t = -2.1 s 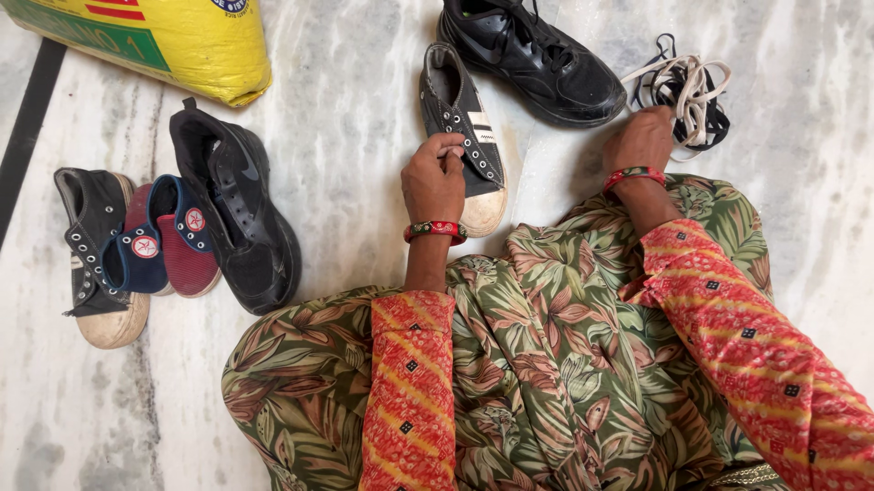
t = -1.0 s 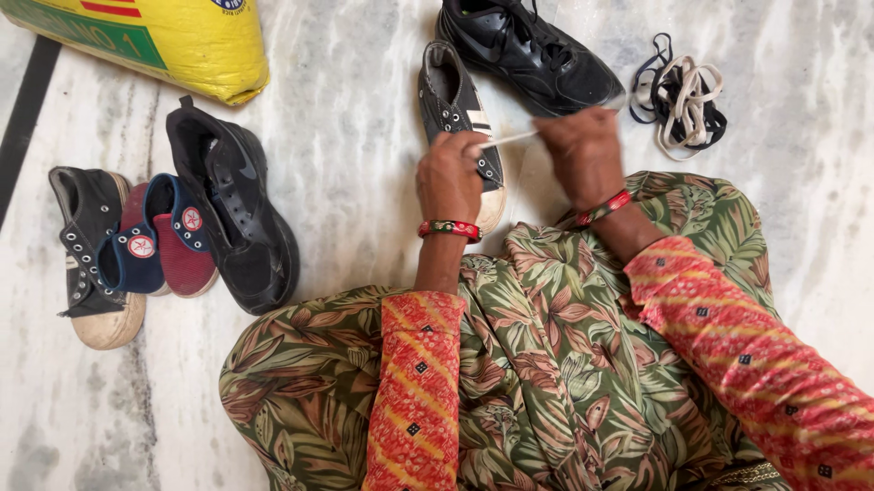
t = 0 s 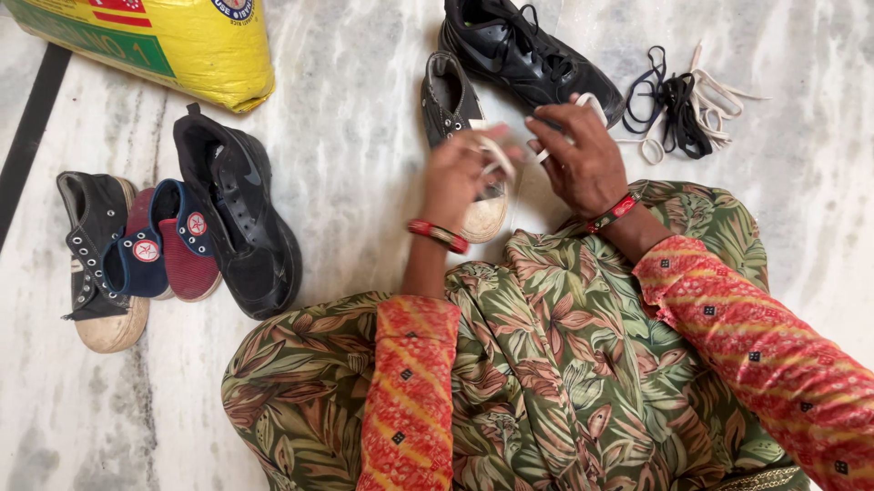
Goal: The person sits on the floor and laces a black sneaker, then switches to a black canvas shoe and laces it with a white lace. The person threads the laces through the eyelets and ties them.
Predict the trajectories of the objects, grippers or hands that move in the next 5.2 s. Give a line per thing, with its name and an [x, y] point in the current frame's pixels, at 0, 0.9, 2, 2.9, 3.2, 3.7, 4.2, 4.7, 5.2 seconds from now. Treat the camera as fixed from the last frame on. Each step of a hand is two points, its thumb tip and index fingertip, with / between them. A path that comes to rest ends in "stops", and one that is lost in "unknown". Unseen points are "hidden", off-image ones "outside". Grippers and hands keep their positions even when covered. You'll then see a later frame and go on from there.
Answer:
white shoelace: [539, 153] [502, 142] [509, 163] [511, 156] [511, 156] [497, 181] [469, 176] [503, 180] [458, 166]
left hand: [480, 146]/[494, 130] [356, 146]/[342, 123] [470, 163]/[470, 156] [477, 191]/[478, 181] [479, 189]/[477, 184] [445, 171]/[458, 161] [382, 166]/[384, 148] [490, 183]/[485, 182] [356, 152]/[353, 147]
right hand: [534, 144]/[529, 121] [617, 89]/[609, 82] [495, 174]/[490, 163] [497, 186]/[495, 176] [497, 186]/[490, 161] [495, 192]/[495, 172] [500, 185]/[506, 174] stops

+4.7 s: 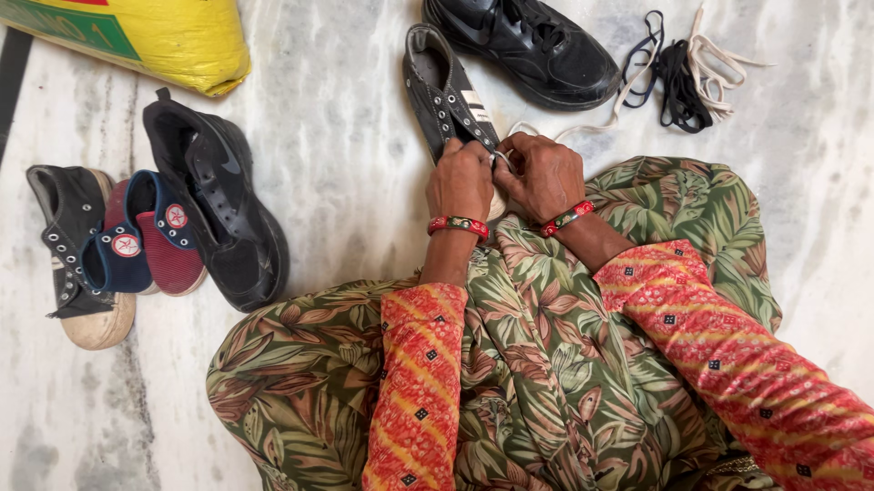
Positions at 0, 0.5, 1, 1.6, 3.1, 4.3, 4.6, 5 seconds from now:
white shoelace: [503, 157] [455, 142] [496, 154] [442, 141] [493, 195] [464, 170] stops
left hand: [488, 160]/[484, 159] [346, 129]/[343, 123] [487, 156]/[480, 154] [331, 137]/[342, 128] [476, 115]/[440, 101] [450, 162]/[447, 155] [443, 162]/[448, 157] [441, 165]/[448, 163]
right hand: [499, 165]/[506, 152] [502, 161]/[512, 148] [503, 159]/[514, 152] [505, 158]/[515, 149] [481, 170]/[475, 155] [477, 163]/[474, 153] [471, 164]/[469, 157] [467, 162]/[469, 146]

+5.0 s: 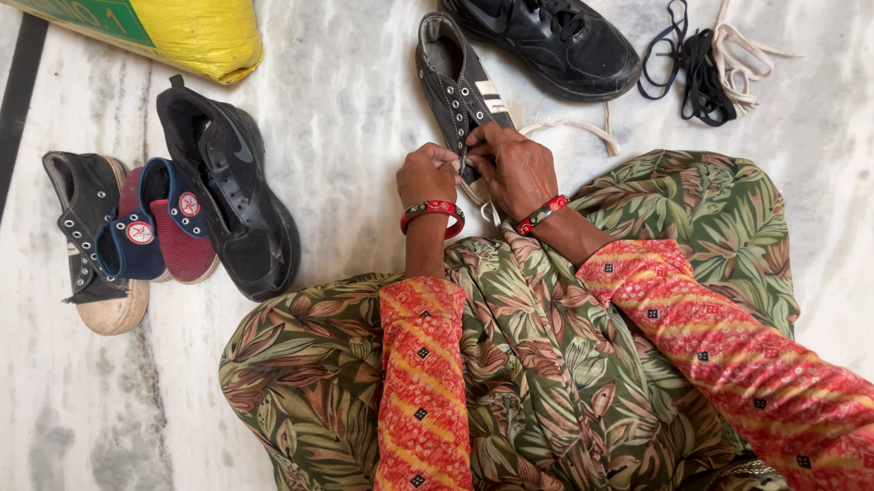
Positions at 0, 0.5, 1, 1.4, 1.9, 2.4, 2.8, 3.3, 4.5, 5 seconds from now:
black canvas shoe with white stripes and toe cap: [464, 108] [464, 118] [464, 118] [464, 107] [462, 109] [464, 107] [465, 107] [466, 108] [481, 93] [479, 100]
white shoelace: [468, 170] [492, 165] [509, 154] [489, 147] [483, 140] [481, 145] [492, 164] [499, 154] [466, 45] outside
left hand: [448, 162]/[455, 160] [410, 104]/[418, 103] [442, 102]/[453, 91] [471, 137]/[481, 123] [478, 133]/[469, 112] [475, 127]/[470, 114] [478, 129]/[471, 109] [485, 121]/[444, 67] [490, 152]/[480, 110] [492, 150]/[486, 107]
right hand: [474, 158]/[477, 143] [521, 130]/[519, 119] [596, 131]/[595, 123] [515, 159]/[502, 138] [504, 174]/[492, 150] [502, 180]/[485, 157] [510, 157]/[500, 142] [495, 114]/[490, 111] outside outside

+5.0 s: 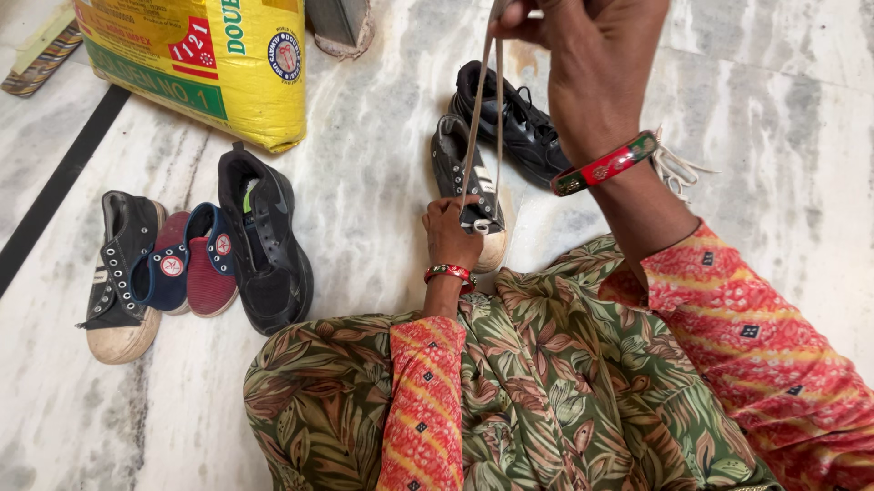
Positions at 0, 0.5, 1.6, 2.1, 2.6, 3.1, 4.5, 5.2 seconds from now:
white shoelace: [478, 116] [491, 145] [507, 159] [538, 197] [509, 243] [511, 249] [512, 238] [529, 222]
left hand: [478, 232]/[475, 199] [481, 187]/[484, 177] [509, 172]/[505, 152] [551, 275]/[552, 263] [462, 214]/[457, 213] [463, 229]/[453, 213] [450, 231]/[446, 216] [450, 232]/[446, 217]
right hand: outside [528, 67]/[517, 81] [535, 130]/[531, 146] [553, 108]/[542, 121] [525, 224]/[527, 230] [540, 230]/[547, 231] [581, 117]/[567, 109] [462, 227]/[463, 219]

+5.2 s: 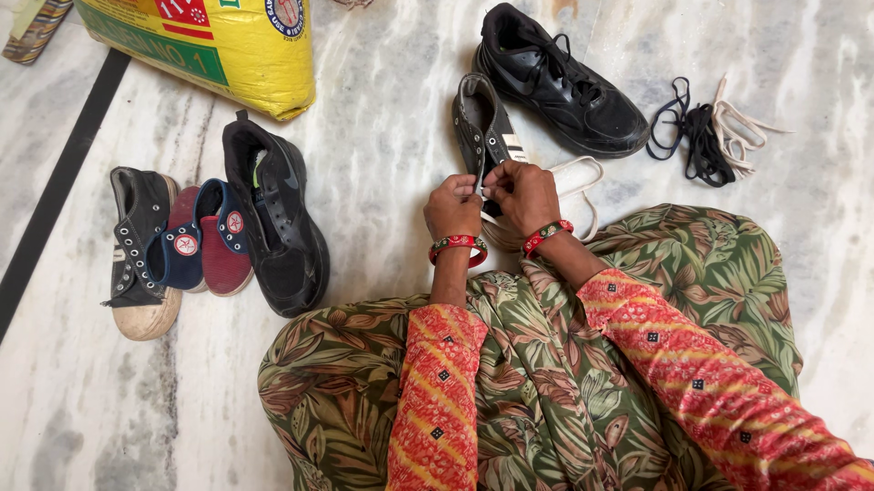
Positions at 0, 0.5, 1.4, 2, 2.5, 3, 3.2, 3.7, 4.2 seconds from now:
black canvas shoe with white stripes and toe cap: [492, 153] [491, 154] [491, 157] [494, 168] [494, 168] [472, 170] [471, 170] [452, 171] [454, 173]
white shoelace: [567, 184] [564, 184] [461, 184] [464, 170] [453, 175] [442, 177] [440, 180] [436, 191] [479, 217]
left hand: [477, 196]/[473, 179] [476, 189]/[473, 188] [440, 132]/[448, 131] [447, 163]/[444, 151] [402, 136]/[424, 134] [380, 129]/[406, 122] [368, 134]/[388, 119] [345, 147]/[357, 124] [429, 195]/[408, 171]
right hand: [490, 190]/[492, 181] [493, 187]/[496, 166] [467, 209]/[482, 198] [467, 147]/[462, 149] [483, 149]/[476, 138] [483, 220]/[509, 179] [477, 225]/[508, 174] [494, 217]/[509, 183] [549, 178]/[549, 172]

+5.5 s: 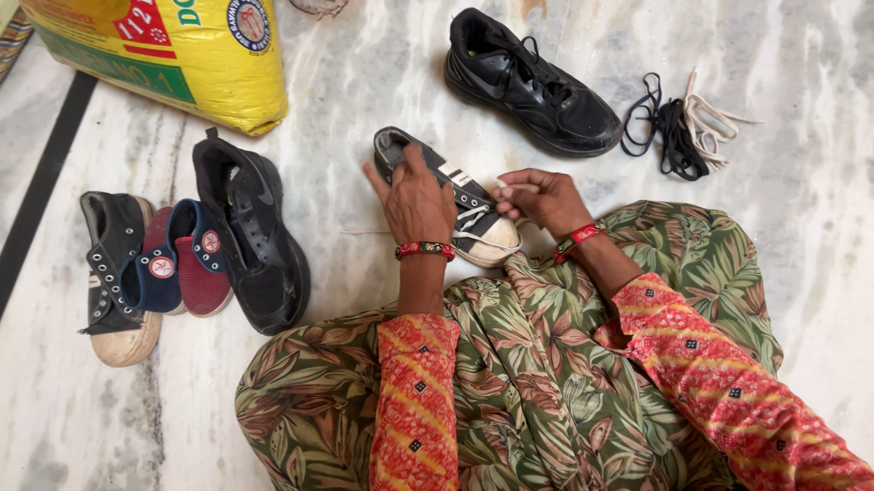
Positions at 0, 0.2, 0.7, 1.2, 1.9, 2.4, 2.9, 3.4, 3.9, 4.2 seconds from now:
black canvas shoe with white stripes and toe cap: [452, 198] [453, 200] [448, 205] [462, 219] [467, 232] [470, 233] [472, 236] [467, 240] stops
white shoelace: [481, 221] [476, 222] [478, 211] [495, 207] [491, 194] [490, 198] [489, 205] [470, 199] [494, 207] [460, 178]
left hand: [447, 188]/[422, 154] [446, 188]/[447, 166] [454, 186]/[450, 179] [470, 187]/[483, 175] [477, 196]/[482, 186] [479, 188]/[487, 190] [475, 195]/[479, 196] [356, 147]/[355, 142] [468, 199]/[472, 199] [411, 147]/[410, 149]
right hand: [510, 192]/[503, 184] [485, 213]/[479, 209] [502, 194]/[498, 194] [511, 181]/[513, 178] [501, 203]/[504, 199] [495, 203]/[504, 200] [494, 207]/[502, 194] [497, 211]/[491, 192] stops

